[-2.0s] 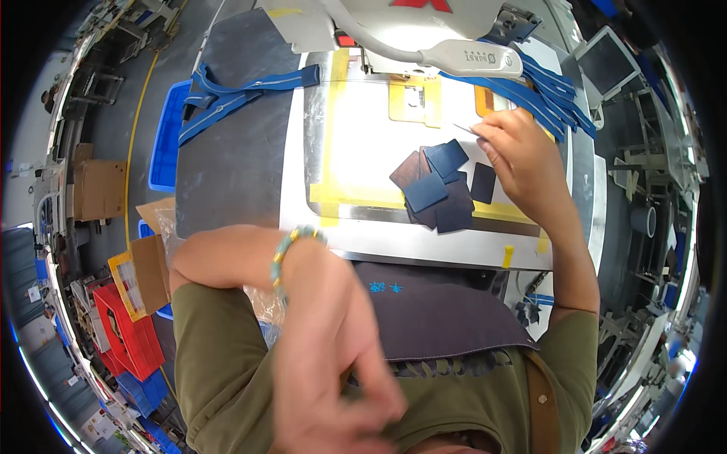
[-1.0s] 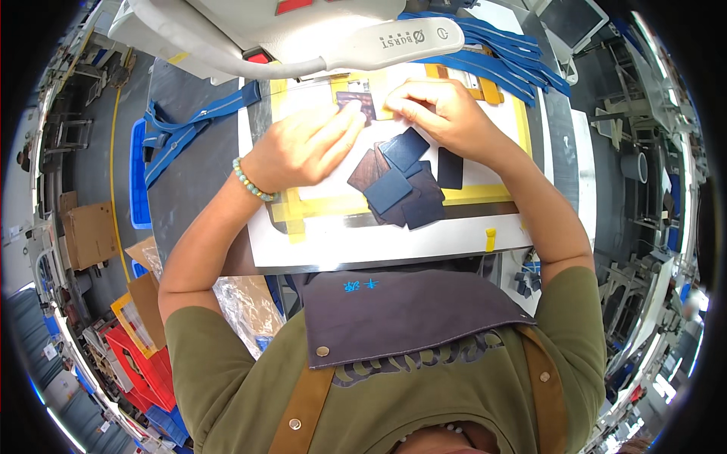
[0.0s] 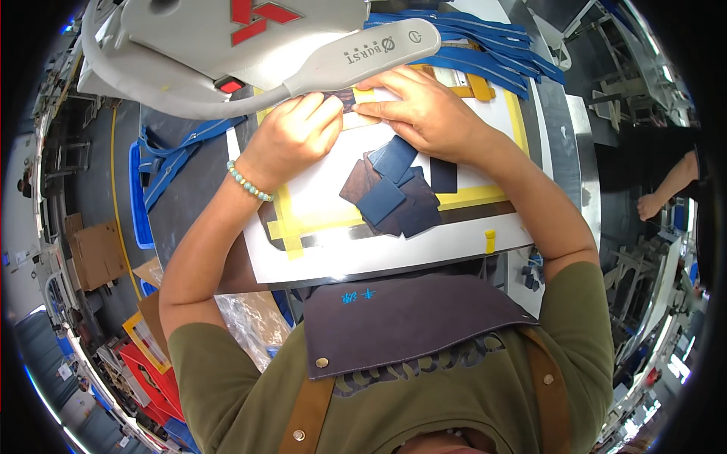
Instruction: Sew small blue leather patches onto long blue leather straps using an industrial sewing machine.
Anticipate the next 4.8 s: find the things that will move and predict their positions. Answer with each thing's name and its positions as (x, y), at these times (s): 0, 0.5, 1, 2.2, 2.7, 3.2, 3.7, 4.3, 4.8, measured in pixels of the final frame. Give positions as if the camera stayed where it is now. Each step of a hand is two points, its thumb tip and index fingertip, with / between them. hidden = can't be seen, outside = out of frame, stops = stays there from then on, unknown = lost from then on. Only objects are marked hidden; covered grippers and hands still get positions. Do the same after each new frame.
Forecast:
long blue zipper strap: hidden hidden hidden hidden hidden hidden hidden (414, 55) (431, 79)
left hand: (324, 124)/(334, 112) (328, 125)/(333, 120) (324, 127)/(329, 113) (310, 115)/(309, 107) (312, 123)/(325, 110) (322, 123)/(332, 111) (324, 124)/(333, 112) (325, 123)/(330, 111) (319, 121)/(324, 110)
right hand: (390, 119)/(363, 110) (381, 123)/(363, 110) (373, 122)/(361, 110) (374, 124)/(355, 109) (365, 125)/(345, 113) (364, 119)/(346, 108) (387, 60)/(391, 47) (414, 39)/(409, 30) (396, 72)/(389, 70)

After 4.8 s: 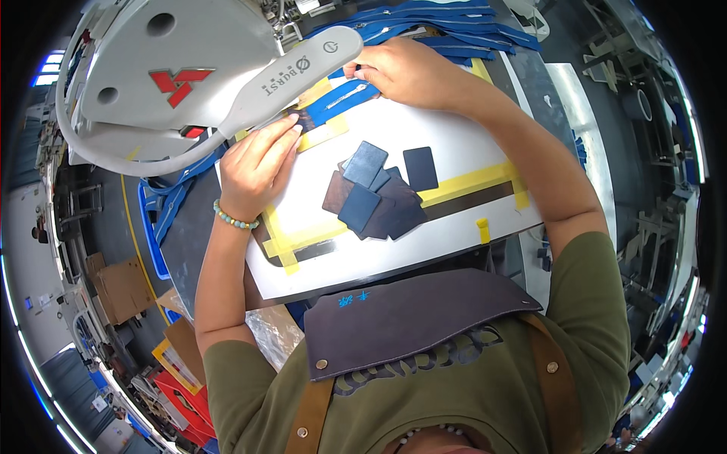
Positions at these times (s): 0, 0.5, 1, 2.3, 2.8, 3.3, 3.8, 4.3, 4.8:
long blue zipper strap: (392, 77) (404, 91) (403, 76) (406, 76) (406, 76) (407, 75) (410, 72) stops
left hand: (293, 141)/(294, 130) (315, 150)/(312, 127) (314, 149)/(309, 129) (285, 156)/(282, 138) (298, 165)/(288, 126) (301, 169)/(297, 131) (298, 170)/(288, 133) (309, 171)/(303, 135) (317, 156)/(309, 130)
right hand: (355, 78)/(350, 77) (354, 85)/(345, 76) (483, 44)/(481, 28) (347, 130)/(325, 125) (345, 128)/(317, 122) (347, 128)/(319, 122) (349, 131)/(324, 124) (344, 130)/(323, 126) (363, 118)/(334, 119)

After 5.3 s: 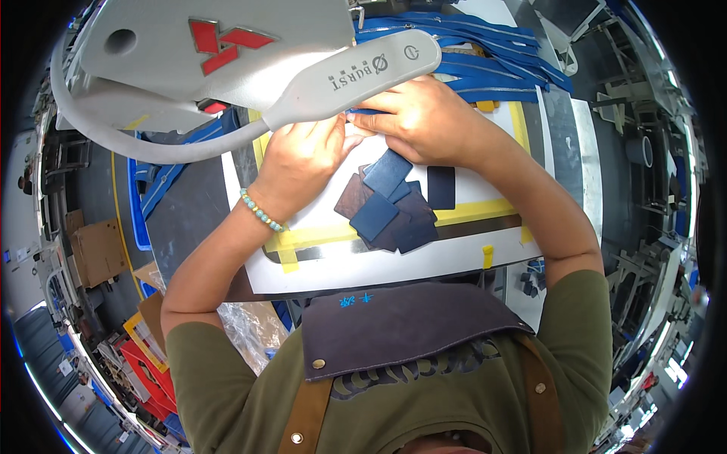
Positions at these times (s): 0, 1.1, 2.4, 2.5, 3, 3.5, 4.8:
long blue zipper strap: (457, 87) (430, 98) (451, 88) (451, 87) (453, 88) (446, 90) (436, 89)
left hand: (347, 145)/(340, 112) (329, 153)/(336, 130) (326, 147)/(335, 129) (325, 146)/(334, 129) (314, 150)/(331, 127) (318, 150)/(339, 128) (317, 148)/(333, 131)
right hand: (385, 134)/(362, 123) (385, 78)/(367, 29) (407, 134)/(373, 118) (402, 130)/(366, 111) (395, 133)/(358, 116) (414, 144)/(377, 118) (401, 157)/(369, 121)

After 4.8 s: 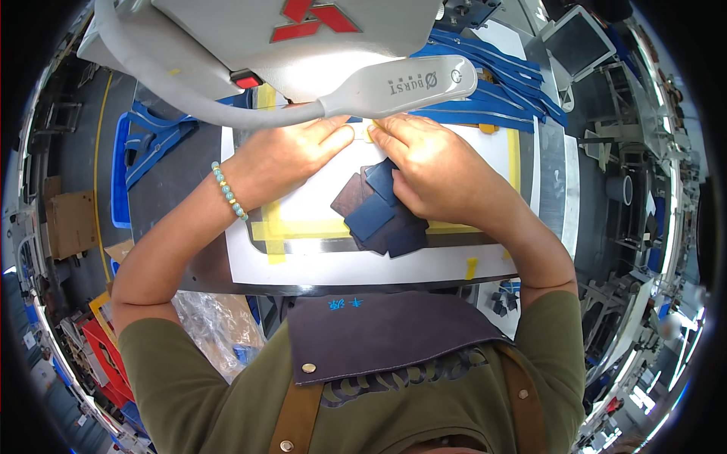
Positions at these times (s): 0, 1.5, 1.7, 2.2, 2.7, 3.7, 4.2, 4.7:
small blue leather patch: hidden hidden (351, 110) (331, 168) (324, 149) (229, 109) (236, 130) (236, 130)
long blue zipper strap: (449, 111) (457, 94) (455, 112) (368, 222) (353, 231) (154, 115) (159, 130) (159, 130)
small blue leather patch: (383, 179) (383, 179) (383, 179) (383, 179) (383, 179) (383, 179) (380, 191) (424, 148)
left hand: (322, 149)/(341, 134) (312, 134)/(316, 107) (314, 135)/(320, 106) (330, 172)/(341, 131) (329, 160)/(338, 130) (112, 127)/(123, 118) (149, 149)/(134, 138) (407, 269)/(445, 232)
right hand: (404, 170)/(380, 130) (409, 106)/(403, 83) (400, 115)/(397, 93) (383, 246)/(371, 228) (402, 242)/(376, 230) (422, 233)/(402, 195) (417, 198)/(399, 188) (450, 161)/(446, 149)

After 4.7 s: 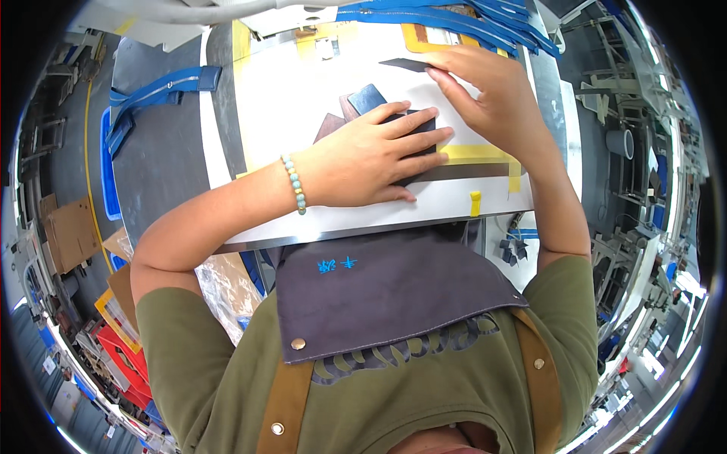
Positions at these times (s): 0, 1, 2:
small blue leather patch: (406, 65) (324, 72) (326, 48)
dark navy leather patch: (421, 132) (374, 151) (374, 151)
left hand: (405, 200)/(442, 155) (303, 102)/(323, 83) (303, 75)/(317, 58)
right hand: (435, 75)/(429, 64) (361, 65)/(356, 56) (367, 52)/(354, 40)

